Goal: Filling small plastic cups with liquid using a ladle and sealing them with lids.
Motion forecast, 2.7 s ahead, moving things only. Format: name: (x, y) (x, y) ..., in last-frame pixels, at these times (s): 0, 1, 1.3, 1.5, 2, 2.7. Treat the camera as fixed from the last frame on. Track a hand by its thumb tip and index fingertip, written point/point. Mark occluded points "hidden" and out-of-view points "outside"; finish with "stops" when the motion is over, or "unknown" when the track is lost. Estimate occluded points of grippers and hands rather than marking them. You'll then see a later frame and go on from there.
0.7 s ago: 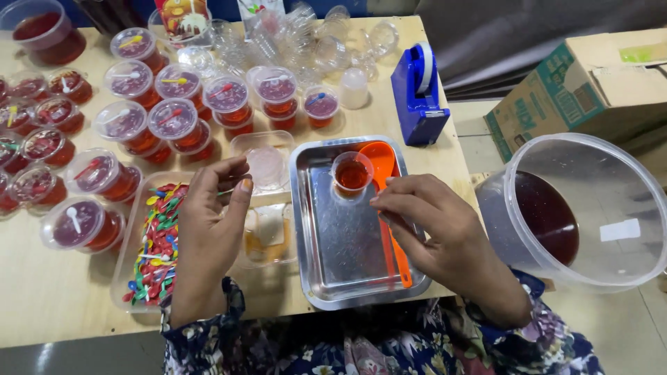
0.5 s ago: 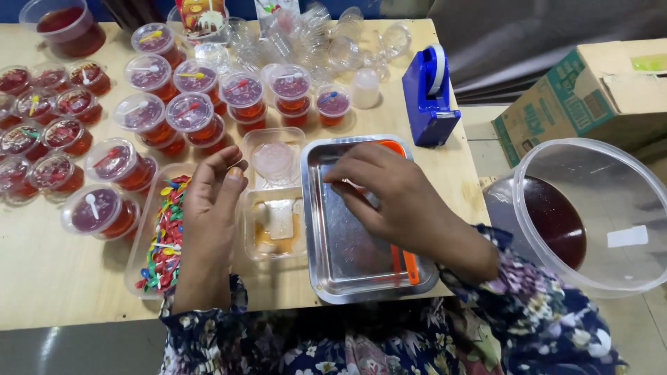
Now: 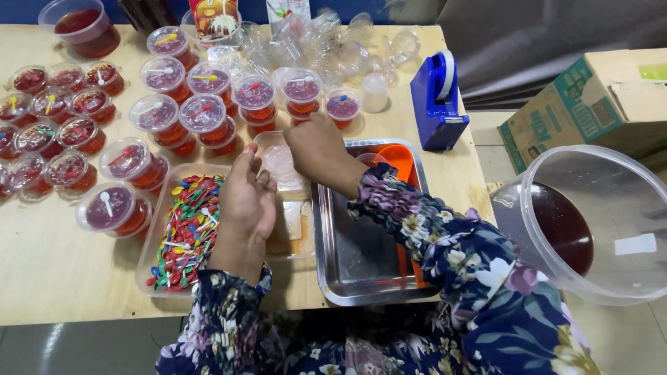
clear round plastic lid: (279, 162) (279, 153) (305, 129) (358, 141) (375, 172) (374, 170)
left hand: (249, 150)/(253, 143) (250, 154)/(246, 142) (280, 153)/(266, 126) (314, 154)/(306, 125) (356, 164)/(354, 150) (353, 166)/(358, 157)
right hand: (299, 145)/(296, 144) (290, 147)/(284, 126) (320, 122)/(317, 105) (370, 134)/(364, 118) (387, 164)/(383, 156) (381, 162)/(377, 156)

